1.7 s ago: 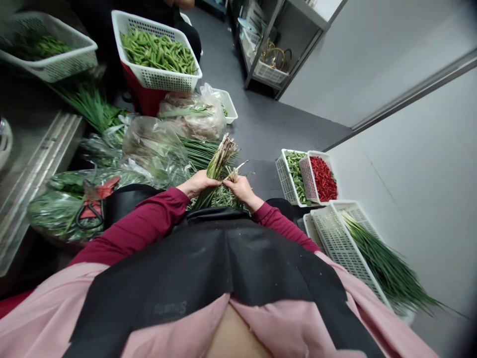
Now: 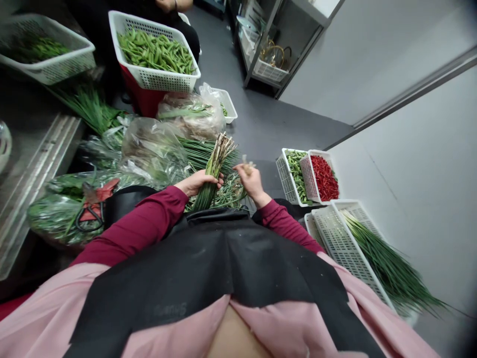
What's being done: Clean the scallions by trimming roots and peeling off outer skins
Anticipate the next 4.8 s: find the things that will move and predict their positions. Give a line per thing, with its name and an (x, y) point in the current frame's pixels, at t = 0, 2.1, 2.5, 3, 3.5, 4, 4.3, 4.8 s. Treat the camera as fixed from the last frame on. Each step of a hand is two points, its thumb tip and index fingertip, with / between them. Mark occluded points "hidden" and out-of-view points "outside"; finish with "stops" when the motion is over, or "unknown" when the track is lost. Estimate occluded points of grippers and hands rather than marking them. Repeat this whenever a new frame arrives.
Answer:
bunch of unpeeled scallions: (213, 171) (202, 168) (207, 168) (216, 170) stops
small bunch of peeled scallions: hidden (257, 175) (259, 174) (241, 180) (242, 181) (258, 176) (243, 183) (247, 175)
left hand: (218, 182)/(222, 177) (210, 179)/(205, 180) (215, 181)/(211, 180) (224, 182)/(221, 181) (224, 184)/(219, 182) (218, 182)/(214, 182) (220, 183)/(217, 182) (223, 183)/(223, 182)

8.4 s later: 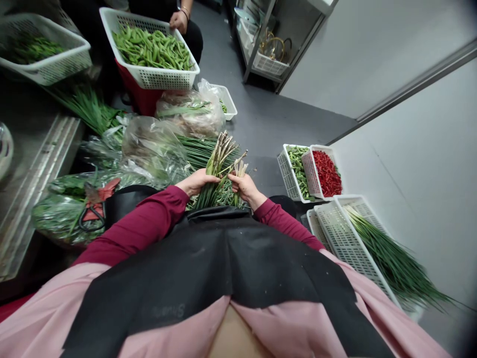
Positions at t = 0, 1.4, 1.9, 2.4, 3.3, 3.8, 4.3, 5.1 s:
bunch of unpeeled scallions: (212, 168) (209, 170) (209, 168) (201, 167) (201, 167) (205, 167) stops
small bunch of peeled scallions: (238, 178) (242, 179) (245, 180) (250, 178) (260, 175) stops
left hand: (221, 182)/(222, 176) (219, 180)/(217, 180) (219, 178)/(215, 178) (213, 174)/(208, 175) (213, 175)/(209, 176) (215, 178)/(211, 178) stops

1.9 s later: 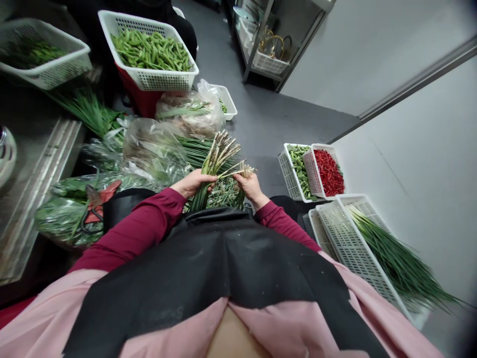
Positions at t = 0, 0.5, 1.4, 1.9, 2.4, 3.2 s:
small bunch of peeled scallions: (244, 180) (250, 178) (260, 175) stops

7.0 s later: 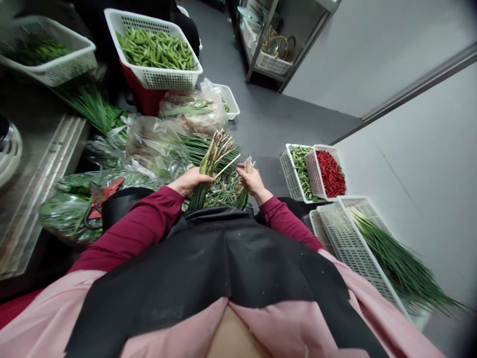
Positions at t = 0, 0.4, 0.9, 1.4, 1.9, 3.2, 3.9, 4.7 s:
bunch of unpeeled scallions: (206, 168) (210, 169) (213, 169) (216, 167) (216, 167) (204, 166) (208, 166) (209, 166)
small bunch of peeled scallions: (247, 176) (257, 172) (241, 177) (241, 179) (237, 181) (269, 174) (246, 176) (247, 177)
left hand: (215, 181)/(214, 177) (217, 179)/(222, 174) (222, 179)/(222, 177) (226, 180)/(223, 178) (226, 180)/(222, 177) (214, 178)/(210, 175) (217, 180)/(214, 177) (220, 179)/(217, 176)
right hand: (234, 169)/(236, 167) (258, 156)/(256, 159) (226, 171)/(232, 175) (229, 173)/(233, 176) (226, 177)/(228, 178) (260, 167)/(262, 167) (235, 171)/(238, 173) (236, 169)/(236, 172)

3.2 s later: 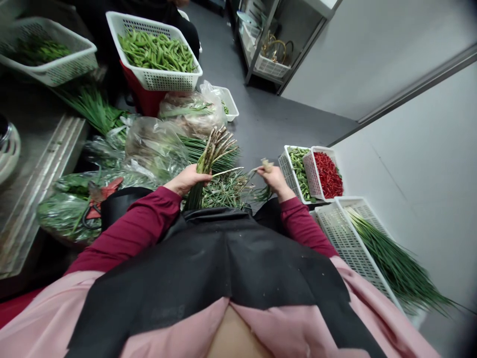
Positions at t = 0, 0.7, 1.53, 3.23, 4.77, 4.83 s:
small bunch of peeled scallions: (268, 175) (246, 177) (247, 177) (293, 170) hidden (262, 177)
left hand: (215, 178)/(210, 175) (217, 180)/(214, 177) (220, 179)/(217, 176) (212, 170)/(207, 165) (218, 178)/(215, 175) (218, 178)/(214, 175)
right hand: (259, 168)/(262, 168) (235, 171)/(237, 174) (236, 170)/(236, 173) (298, 149)/(295, 150) unknown

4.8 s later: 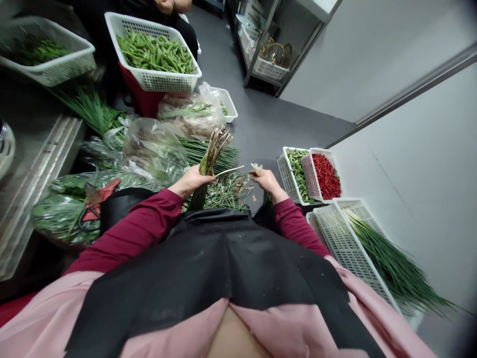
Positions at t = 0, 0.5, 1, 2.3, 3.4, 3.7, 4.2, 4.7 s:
bunch of unpeeled scallions: (206, 166) (214, 170) (215, 170) (210, 166) (214, 167) (218, 171) (214, 168) (217, 173)
small bunch of peeled scallions: (261, 178) (249, 176) (251, 179) hidden (248, 180) (247, 178) (233, 187) (236, 184)
left hand: (217, 179)/(213, 176) (221, 183)/(218, 177) (220, 183)/(218, 177) (221, 179)/(217, 175) (223, 180)/(220, 177) (226, 183)/(223, 181) (225, 180)/(225, 176) (224, 183)/(227, 180)
right hand: (252, 176)/(252, 173) (239, 176)/(245, 178) (241, 177)/(245, 180) unknown

